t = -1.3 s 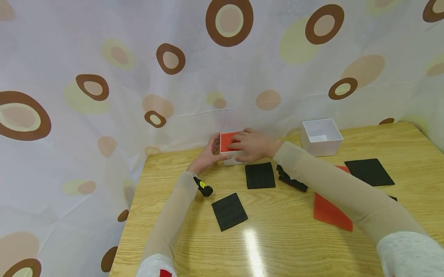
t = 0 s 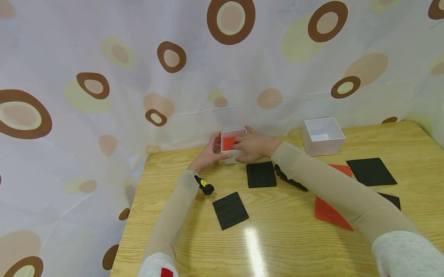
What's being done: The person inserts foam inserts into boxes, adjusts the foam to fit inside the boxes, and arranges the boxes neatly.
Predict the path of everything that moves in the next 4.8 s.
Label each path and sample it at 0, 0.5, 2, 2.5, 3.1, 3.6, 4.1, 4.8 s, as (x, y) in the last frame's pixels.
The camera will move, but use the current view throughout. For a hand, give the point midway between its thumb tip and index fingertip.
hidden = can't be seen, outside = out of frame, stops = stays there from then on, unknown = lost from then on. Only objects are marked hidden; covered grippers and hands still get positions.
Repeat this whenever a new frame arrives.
right hand: (239, 155) (239, 154) (252, 145) (271, 147) (297, 162) (320, 178) (333, 192) (338, 205)

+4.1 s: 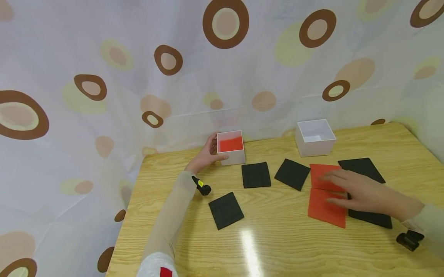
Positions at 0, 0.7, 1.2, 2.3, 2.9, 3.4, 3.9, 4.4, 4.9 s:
red foam square: (327, 207) (327, 207) (329, 207) (327, 210) (327, 211) (327, 209) (326, 210) (323, 209) (310, 200)
red foam square: (326, 176) (326, 176) (326, 176) (326, 176) (331, 179) (336, 180) (332, 182) (325, 184) (325, 184)
right hand: (325, 191) (330, 204) (329, 206) (327, 209) (327, 209) (327, 209) (326, 209) (323, 207) (313, 197)

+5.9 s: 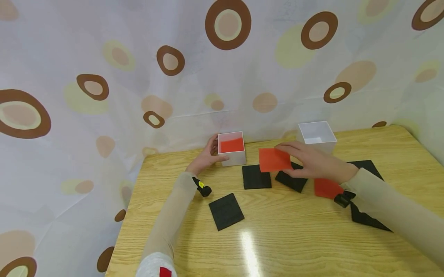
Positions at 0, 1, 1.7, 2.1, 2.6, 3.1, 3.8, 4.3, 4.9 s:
red foam square: (275, 159) (241, 136) (232, 137) (232, 138) (232, 140) (232, 143) stops
right hand: (283, 159) (248, 136) (238, 137) (238, 138) (237, 139) (236, 142) (244, 143) (241, 149) (239, 153)

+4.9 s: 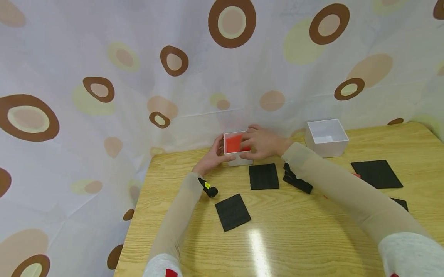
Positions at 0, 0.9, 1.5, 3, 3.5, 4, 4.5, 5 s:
right hand: (246, 153) (243, 156) (244, 156) (284, 153) (304, 160) (328, 170) (346, 178) (349, 187)

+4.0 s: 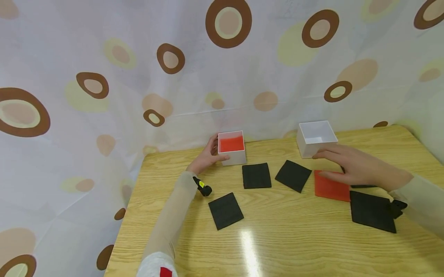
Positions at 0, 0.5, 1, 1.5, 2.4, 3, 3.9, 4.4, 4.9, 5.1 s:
red foam square: (332, 186) (332, 186) (332, 186) (332, 184) (330, 183) (331, 183) (328, 178) (316, 168) (295, 158) (286, 155)
right hand: (318, 168) (334, 176) (338, 185) (336, 186) (334, 185) (334, 183) (331, 180) (320, 170) (301, 158) (292, 154)

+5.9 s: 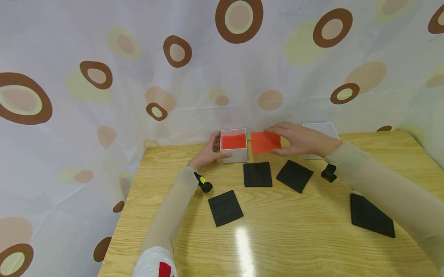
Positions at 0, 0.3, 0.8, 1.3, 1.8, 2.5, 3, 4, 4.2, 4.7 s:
red foam square: (266, 142) (262, 140) (252, 137) (240, 134) (235, 134) (233, 136) (233, 134) (233, 139) stops
right hand: (272, 142) (269, 140) (259, 137) (247, 135) (241, 136) (239, 138) (239, 139) (242, 143) stops

